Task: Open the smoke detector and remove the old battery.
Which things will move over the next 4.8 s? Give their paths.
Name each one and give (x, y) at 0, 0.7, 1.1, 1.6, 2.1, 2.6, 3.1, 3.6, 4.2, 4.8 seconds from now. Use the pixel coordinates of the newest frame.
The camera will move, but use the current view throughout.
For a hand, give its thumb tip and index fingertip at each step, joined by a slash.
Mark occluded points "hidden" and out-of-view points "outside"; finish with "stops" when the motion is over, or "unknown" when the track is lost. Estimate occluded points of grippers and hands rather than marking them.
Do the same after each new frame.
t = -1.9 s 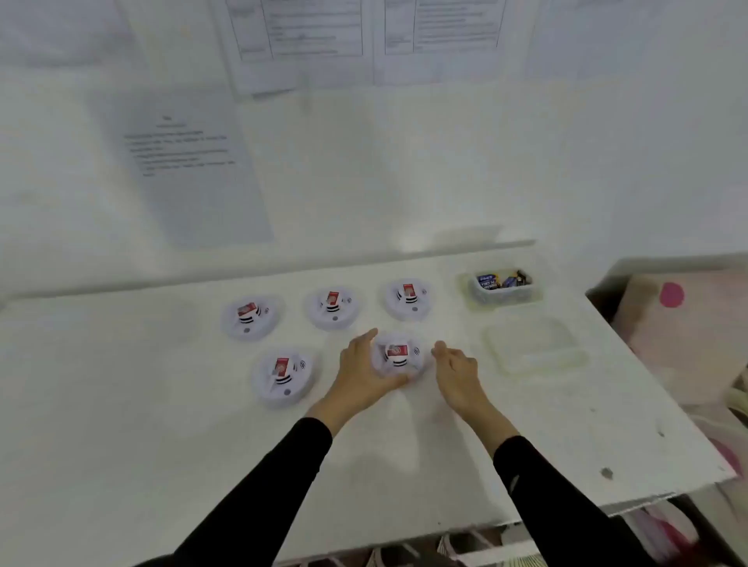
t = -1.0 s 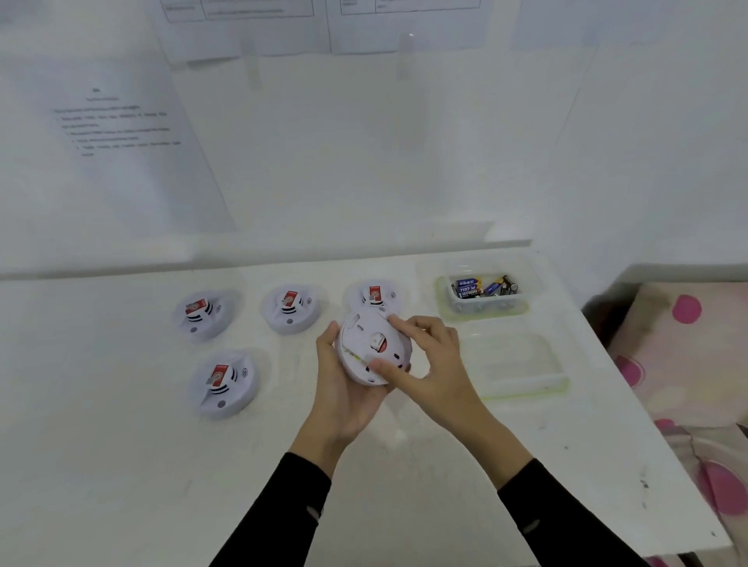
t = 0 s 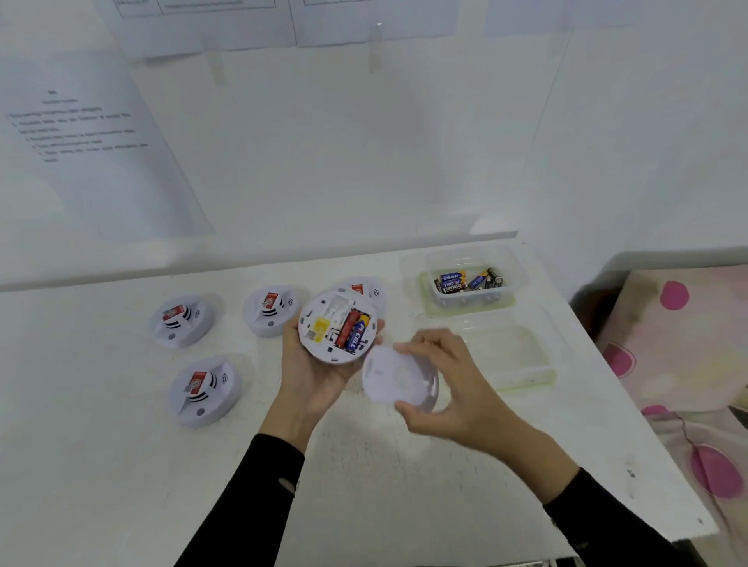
round white smoke detector: (338, 326) (368, 328) (388, 322) (399, 311) (399, 311) (382, 312) (384, 304) (388, 304) (398, 313) (398, 311)
white plastic cover plate: (399, 378) (403, 433) stops
blue and yellow battery: (358, 333) (389, 335) (408, 332) (419, 322) (419, 326) (475, 355) hidden hidden hidden hidden
red battery: (347, 329) (379, 330) (399, 325) (409, 315) (410, 317) (391, 316) (394, 307) (399, 307) (409, 315) (411, 315)
left hand: (311, 310)/(353, 298) (337, 302)/(365, 286) (354, 292)/(382, 281) (365, 284)/(393, 274) (369, 285)/(395, 276) (350, 290)/(378, 279) (352, 279)/(382, 267) (352, 279)/(382, 268) (370, 287)/(403, 282) (366, 283)/(401, 279)
right hand: (396, 407)/(397, 348) (415, 317)/(401, 313) (424, 311)/(419, 313) (434, 313)/(431, 307) (422, 299)/(433, 304) (474, 339)/(474, 339) (411, 317)/(418, 290) (401, 327)/(413, 284) (413, 329)/(423, 288) (407, 337)/(409, 296)

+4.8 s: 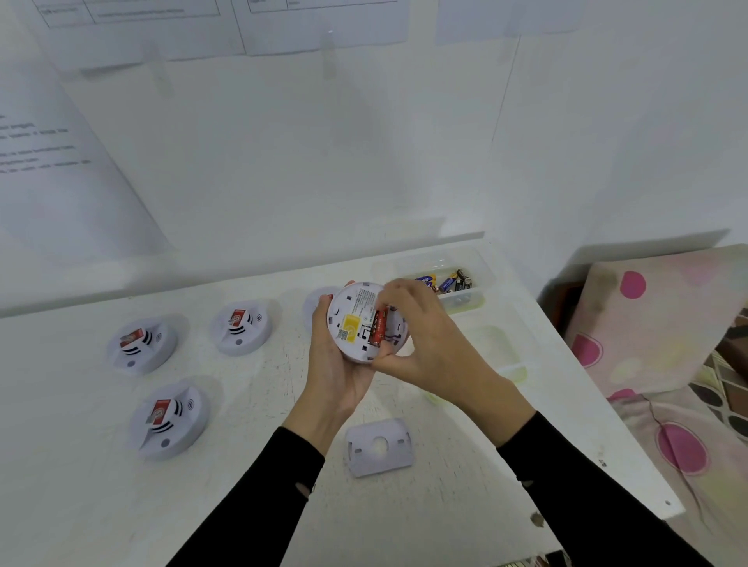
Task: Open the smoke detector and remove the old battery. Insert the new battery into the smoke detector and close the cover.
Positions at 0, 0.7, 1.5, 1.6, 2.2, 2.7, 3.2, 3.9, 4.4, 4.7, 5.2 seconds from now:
round white smoke detector: (366, 323) (357, 324) (314, 358) (309, 368) (317, 376) (315, 387) stops
round white smoke detector: (318, 304) (318, 304) (318, 304) (318, 304) (318, 304) (318, 304) (318, 304) (284, 291) (292, 339) (331, 347) (424, 333)
white plastic cover plate: (379, 447) (379, 447) (371, 443) (359, 424) (352, 392) (357, 389) stops
white plastic cover plate: hidden hidden hidden hidden hidden hidden hidden (303, 292) (314, 330) (346, 338) (419, 324)
red battery: (379, 326) (456, 350) (447, 366) stops
left hand: (332, 296)/(369, 289) (326, 297)/(361, 294) (290, 336)/(317, 327) (284, 353)/(306, 348) (291, 358)/(303, 367) (290, 367)/(294, 372) (312, 315)/(296, 304) (269, 265)/(318, 270) (281, 292)/(344, 301) (316, 298)/(370, 309) (376, 288)/(426, 294)
right hand: (377, 348)/(377, 306) (449, 338)/(456, 338) (386, 468)/(373, 460) (382, 440)/(365, 435) (367, 404)/(364, 384) (369, 411)/(362, 390) (375, 337)/(370, 312) (327, 296)/(317, 271) (297, 354)/(328, 297) (332, 366)/(357, 308) (407, 348)/(408, 291)

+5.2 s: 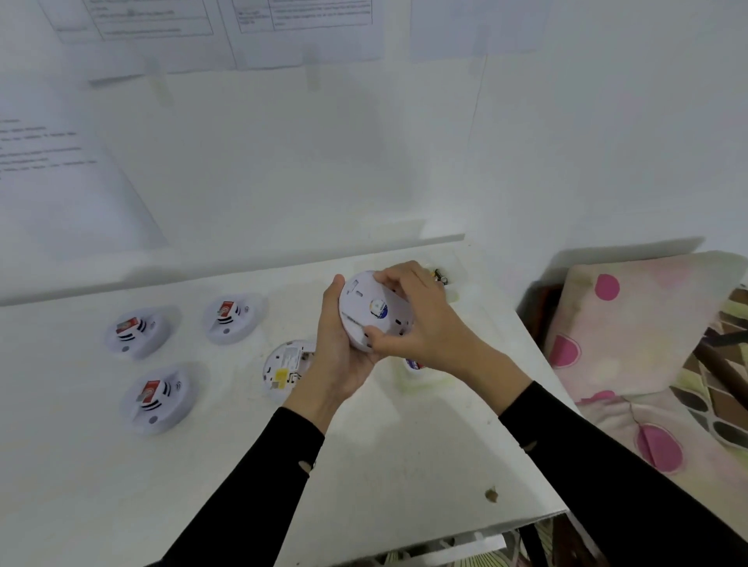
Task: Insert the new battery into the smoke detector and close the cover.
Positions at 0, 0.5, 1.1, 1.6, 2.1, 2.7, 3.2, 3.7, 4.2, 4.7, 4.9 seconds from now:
round white smoke detector: (374, 311) (389, 305) (386, 304) (335, 298) (348, 312) (359, 311) (351, 310) (362, 304) (367, 307) (375, 310) (380, 307)
white plastic cover plate: (379, 309) (391, 301) (387, 304) (393, 382) (388, 428) stops
blue and yellow battery: hidden hidden hidden (352, 303) (366, 317) (380, 315) (431, 330) hidden hidden hidden hidden
blue and yellow battery: hidden hidden hidden (342, 300) (356, 313) (368, 312) (359, 310) (370, 304) (377, 308) (383, 311) (387, 310)
left hand: (346, 278)/(392, 284) (353, 277)/(397, 277) (353, 272)/(397, 277) (301, 279)/(345, 276) (317, 292)/(350, 277) (327, 287)/(355, 278) (316, 294)/(344, 280) (327, 283)/(358, 273) (336, 281)/(364, 276) (346, 284)/(380, 283) (352, 280)/(377, 277)
right hand: (366, 328)/(372, 280) (385, 327)/(384, 275) (403, 339)/(387, 285) (414, 411)/(391, 358) (397, 360)/(392, 356) (394, 290)/(388, 295) (433, 309)/(431, 313) (382, 317)/(378, 296) (381, 325)/(385, 290) (388, 336)/(388, 295) (389, 327)/(391, 288)

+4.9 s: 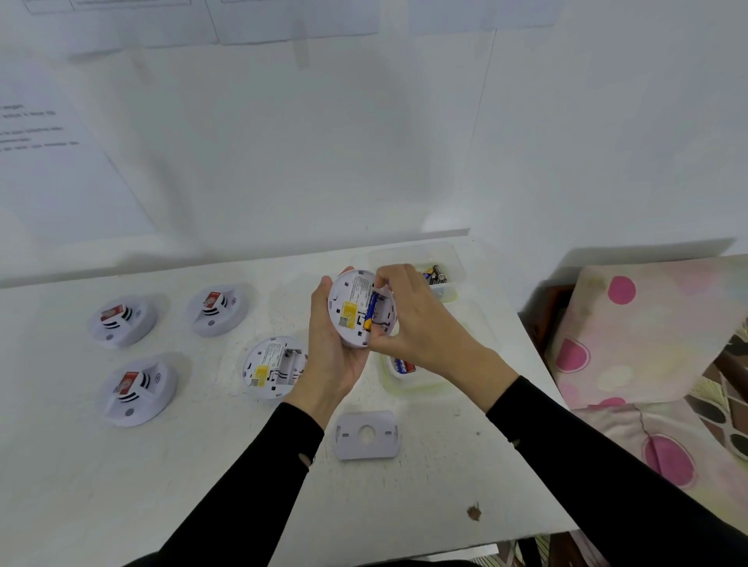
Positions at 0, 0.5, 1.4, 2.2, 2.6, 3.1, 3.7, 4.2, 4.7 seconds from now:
round white smoke detector: (361, 307) (355, 304) (341, 305) (257, 274) (272, 272) (288, 288) (291, 290) (288, 292) (284, 293)
white plastic cover plate: (367, 435) (367, 435) (367, 435) (321, 309) (310, 297) (328, 302) (328, 297) (322, 296) (315, 293)
left hand: (333, 277)/(363, 274) (324, 275)/(363, 275) (306, 278)/(354, 277) (234, 262)/(259, 259) (265, 274)/(270, 279) (278, 290)/(282, 297) (284, 290)/(283, 299) (279, 290)/(279, 298) (243, 312)/(200, 281)
right hand: (371, 329)/(375, 286) (379, 326)/(361, 296) (428, 325)/(430, 330) (322, 335)/(321, 301) (322, 309)/(320, 287) (349, 311)/(348, 320) (347, 309)/(344, 318) (345, 307)/(346, 317) (277, 272)/(266, 270)

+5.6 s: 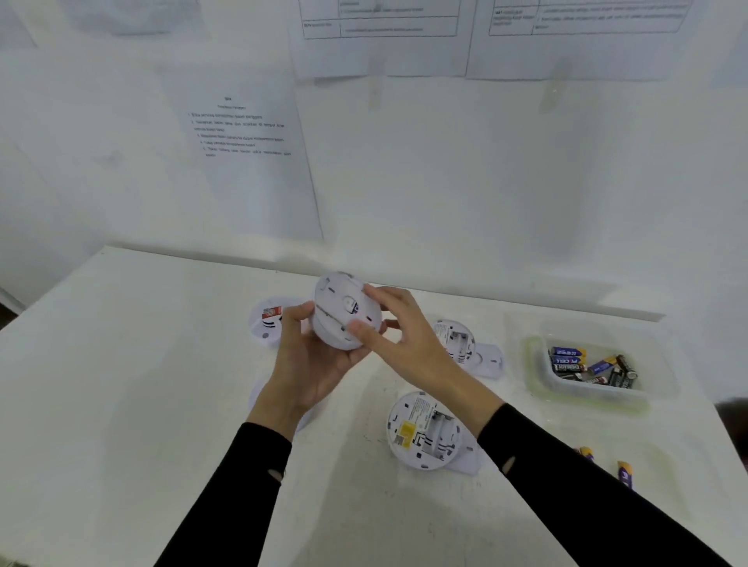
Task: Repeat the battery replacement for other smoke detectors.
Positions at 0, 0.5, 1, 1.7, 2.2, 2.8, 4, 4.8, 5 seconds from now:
round white smoke detector: (346, 311) (480, 373) (554, 429) (526, 419) (576, 432) (595, 417) (559, 405) (579, 415) (590, 419)
white plastic cover plate: (351, 305) (474, 361) (552, 421) outside stops
red battery: hidden hidden hidden (536, 420) (581, 436) (598, 421) (649, 423) hidden hidden
blue and yellow battery: hidden hidden hidden (518, 409) (561, 421) (577, 406) (545, 398) (570, 407) (573, 407)
left hand: (330, 300)/(363, 292) (423, 323)/(480, 323) (487, 361)/(533, 363) (480, 378)/(525, 364) (519, 375)/(570, 373) (541, 358)/(582, 359) (508, 356)/(547, 358) (533, 361)/(568, 364) (542, 364)/(581, 372)
right hand: (351, 321)/(361, 287) (470, 404)/(475, 328) (542, 464)/(541, 375) (562, 527)/(548, 507) (639, 428)/(603, 418) (630, 417)/(624, 411) (660, 399)/(663, 407) (587, 440)/(613, 412) (586, 440)/(603, 406)

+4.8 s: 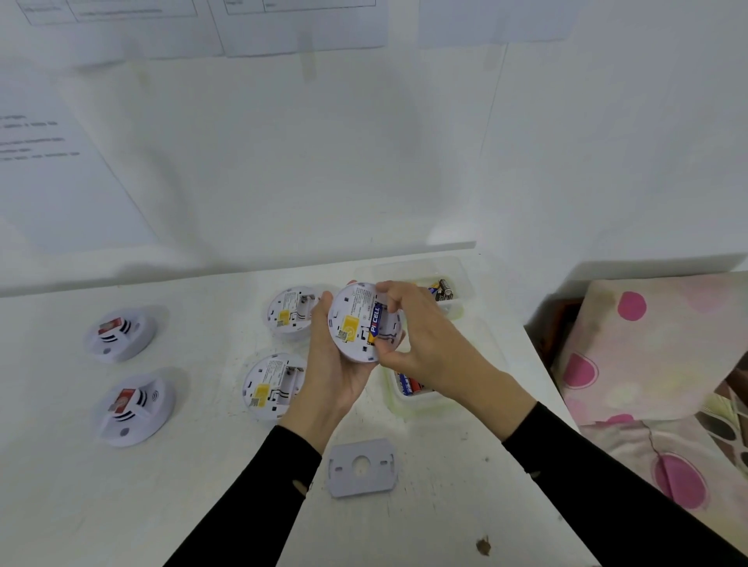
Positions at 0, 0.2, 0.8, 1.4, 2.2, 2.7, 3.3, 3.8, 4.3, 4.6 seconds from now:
round white smoke detector: (365, 321) (368, 321) (379, 327) (363, 323) (319, 333) (230, 336) (128, 295) (171, 308) (206, 317) (203, 318)
white plastic cover plate: (361, 468) (361, 468) (361, 468) (361, 468) (361, 468) (323, 432) (204, 325) (222, 327) (235, 323) (233, 323)
blue and yellow battery: (375, 323) (379, 322) (389, 330) (377, 321) (475, 367) stops
left hand: (333, 292)/(371, 290) (339, 292)/(378, 292) (351, 296)/(389, 296) (328, 297)/(375, 298) (289, 312)/(331, 301) (190, 313)/(245, 307) (94, 281)/(126, 274) (143, 305)/(164, 308) (179, 313)/(192, 322) (178, 314)/(190, 325)
right hand: (381, 341)/(386, 311) (383, 342)/(387, 310) (390, 351)/(394, 313) (401, 344)/(373, 335) (364, 423)/(358, 418) (317, 458)/(323, 427) (205, 341)/(208, 318) (245, 326)/(238, 326) (239, 328)/(233, 334) (240, 330)/(233, 333)

